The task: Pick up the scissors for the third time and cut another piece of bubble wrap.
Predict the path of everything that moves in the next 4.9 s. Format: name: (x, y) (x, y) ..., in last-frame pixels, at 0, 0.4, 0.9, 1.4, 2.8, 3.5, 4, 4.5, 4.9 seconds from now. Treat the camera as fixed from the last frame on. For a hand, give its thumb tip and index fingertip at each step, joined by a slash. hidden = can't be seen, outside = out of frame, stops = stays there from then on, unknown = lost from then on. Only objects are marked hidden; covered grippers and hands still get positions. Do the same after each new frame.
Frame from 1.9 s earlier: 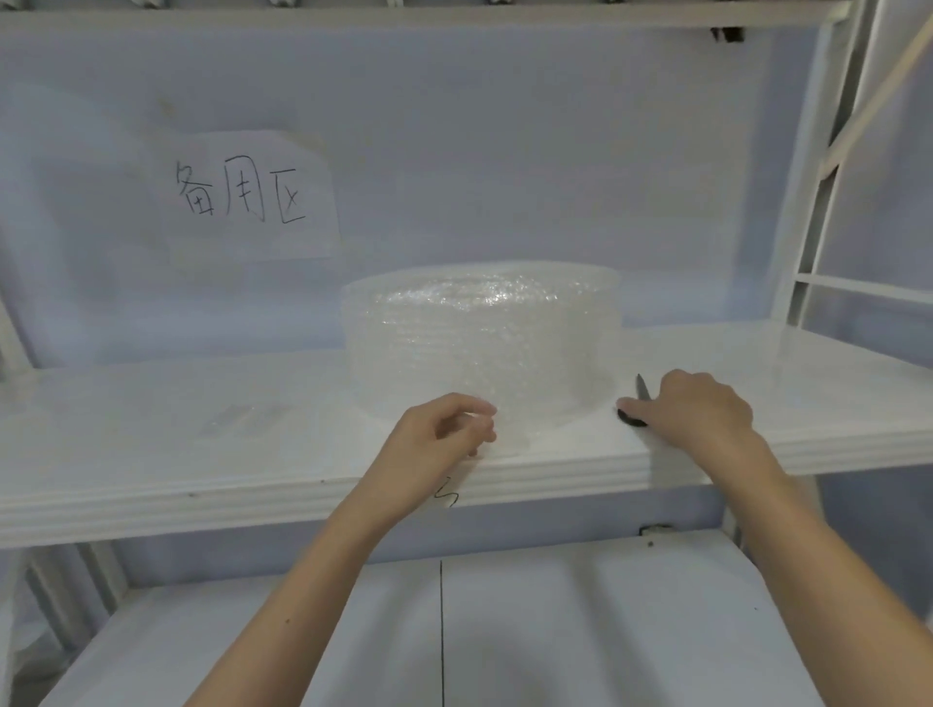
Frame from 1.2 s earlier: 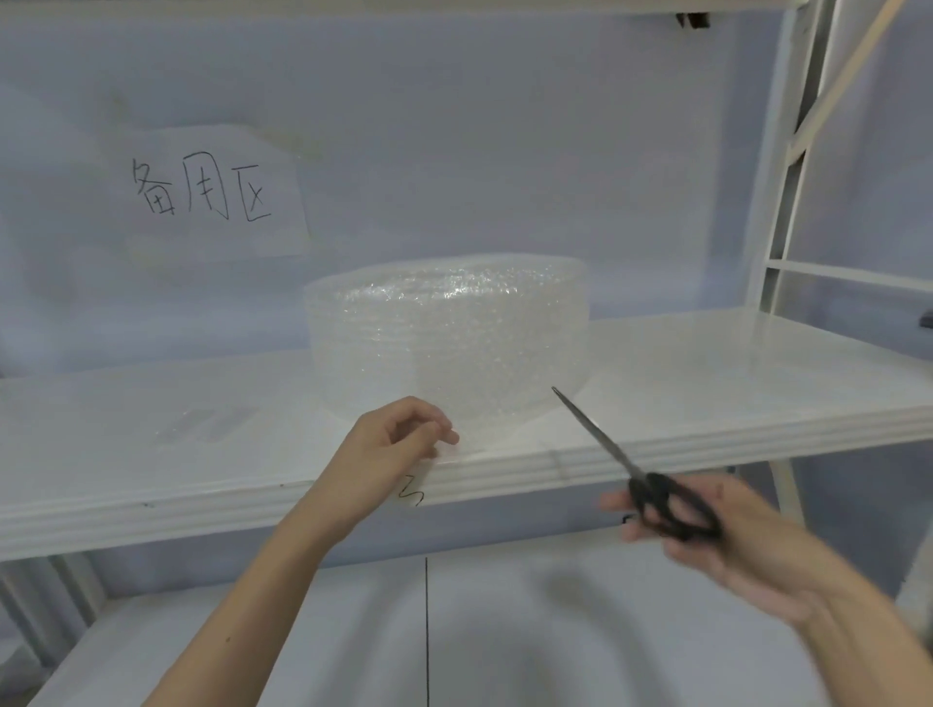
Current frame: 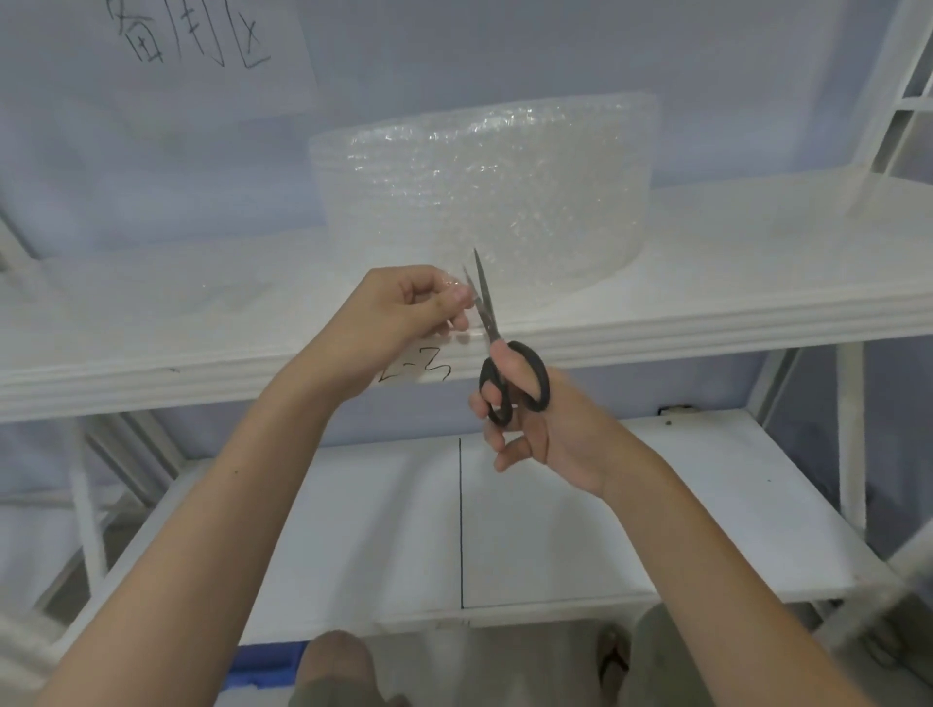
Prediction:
black-handled scissors: (501, 356) (507, 352) (509, 352) (505, 341) (494, 309) (496, 321) (493, 323) (489, 306) (486, 302)
left hand: (468, 288)/(472, 307) (479, 309)/(480, 324) (467, 256)/(480, 305) (469, 273)/(468, 312) (472, 275)/(465, 326) (467, 248)/(472, 296) (453, 260)/(466, 292) (465, 269)/(464, 305) (463, 264)/(462, 304)
right hand: (481, 346)/(494, 401) (481, 343)/(503, 403) (474, 353)/(498, 398) (469, 340)/(498, 396) (467, 311)/(482, 373) (455, 326)/(483, 376) (452, 327)/(479, 385) (442, 306)/(474, 370) (446, 304)/(479, 363)

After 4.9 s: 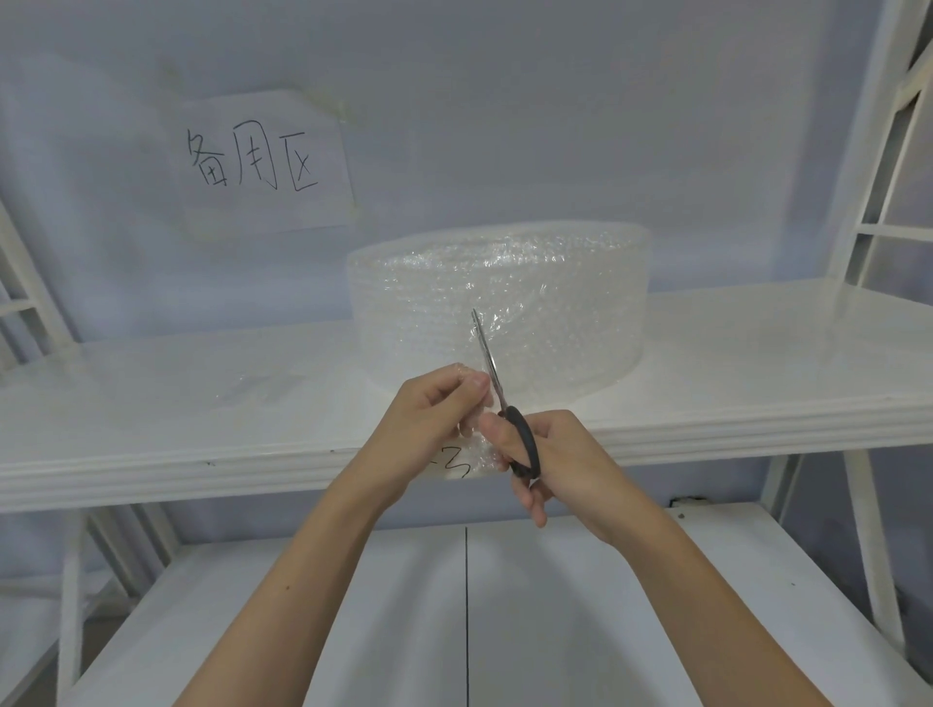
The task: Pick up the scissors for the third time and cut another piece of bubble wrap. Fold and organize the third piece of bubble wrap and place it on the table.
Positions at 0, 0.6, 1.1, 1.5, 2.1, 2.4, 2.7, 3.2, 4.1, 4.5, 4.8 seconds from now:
black-handled scissors: (507, 411) (507, 413) (513, 401) (507, 392) (500, 355) (498, 336) (617, 292) (675, 342) (671, 359) stops
small cut piece of bubble wrap: (471, 411) (469, 390) (472, 399) (470, 400) (469, 399) (465, 397) (470, 391) (471, 391) (460, 382) (385, 410) (329, 397)
left hand: (486, 374)/(484, 411) (472, 342)/(485, 366) (479, 357)/(494, 376) (477, 357)/(491, 379) (479, 360)/(491, 383) (469, 362)/(483, 387) (461, 358)/(476, 378) (466, 359)/(482, 381) (460, 349)/(479, 349) (382, 346)/(396, 343) (340, 371)/(343, 351)
right hand: (472, 414)/(500, 467) (471, 416)/(501, 467) (469, 400)/(504, 460) (468, 386)/(493, 446) (464, 352)/(491, 415) (459, 336)/(490, 395) (554, 321)/(563, 318) (661, 346)/(693, 378) (547, 321)/(558, 356) (397, 373)/(391, 383) (345, 364)/(335, 368)

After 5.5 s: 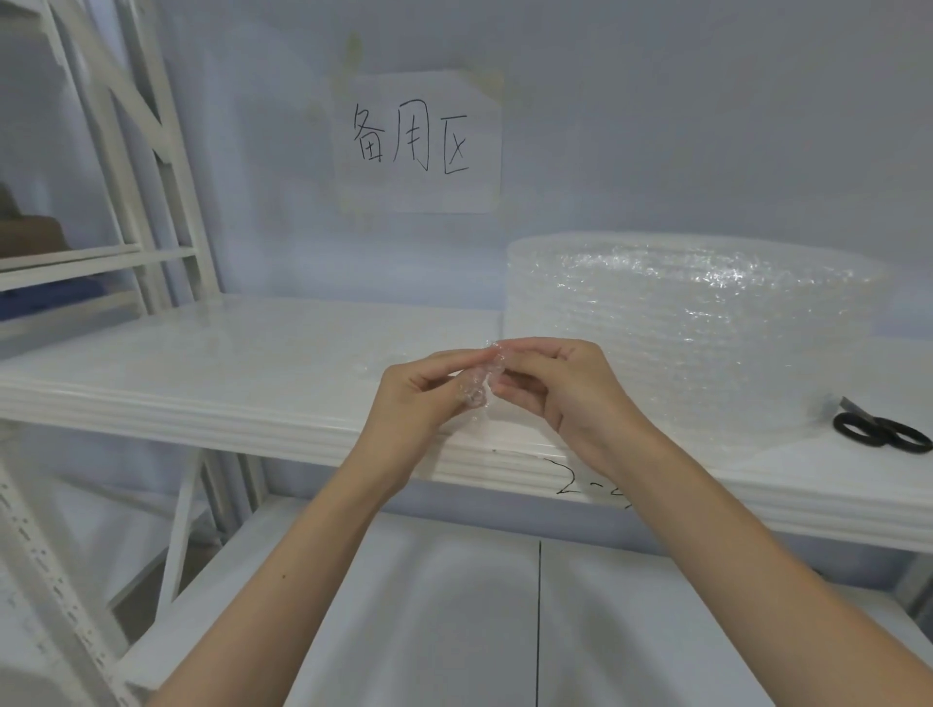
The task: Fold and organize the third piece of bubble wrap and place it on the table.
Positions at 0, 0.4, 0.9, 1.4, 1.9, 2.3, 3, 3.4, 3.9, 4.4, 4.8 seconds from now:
small cut piece of bubble wrap: (481, 380) (489, 380) (473, 367) (459, 362) (456, 379) (434, 368) (417, 364) (417, 364) (407, 363) stops
left hand: (483, 374)/(497, 349) (463, 377)/(495, 352) (473, 377)/(471, 366) (451, 366)/(444, 347) (368, 318)/(367, 300) (356, 320)/(362, 308) (347, 312)/(360, 310) (360, 330)/(371, 321) (353, 322)/(362, 310) (376, 350)/(393, 345) (381, 353)/(396, 348)
right hand: (501, 355)/(488, 353) (502, 346)/(491, 351) (486, 338)/(479, 339) (468, 334)/(466, 330) (467, 358)/(464, 351) (456, 351)/(459, 346) (450, 319)/(440, 327) (451, 350)/(440, 337) (438, 364)/(442, 373) (430, 362)/(432, 359) (429, 362)/(431, 362)

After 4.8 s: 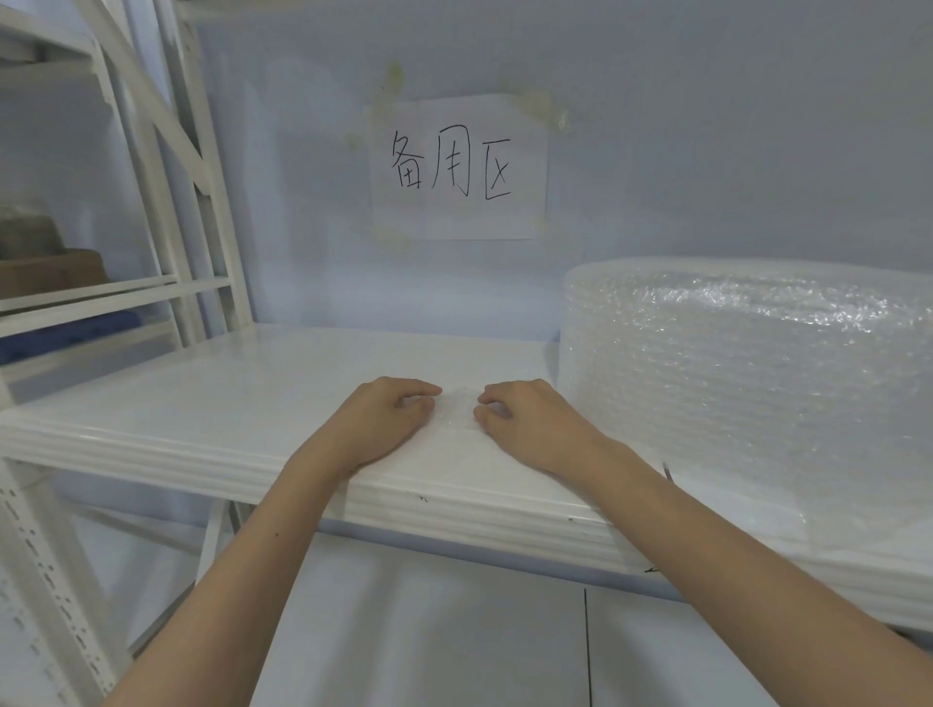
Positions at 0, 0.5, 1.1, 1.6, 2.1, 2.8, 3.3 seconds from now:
left hand: (428, 394)/(442, 388) (430, 367)/(445, 386) (422, 361)/(439, 361) (430, 377)/(443, 371) (406, 377)/(421, 364) (393, 376)/(416, 375) (390, 375)/(411, 377)
right hand: (481, 405)/(479, 404) (481, 394)/(505, 430) (484, 393)/(495, 429) (480, 399)/(505, 435) (482, 391)/(509, 430) (494, 380)/(523, 424) (517, 400)/(532, 418)

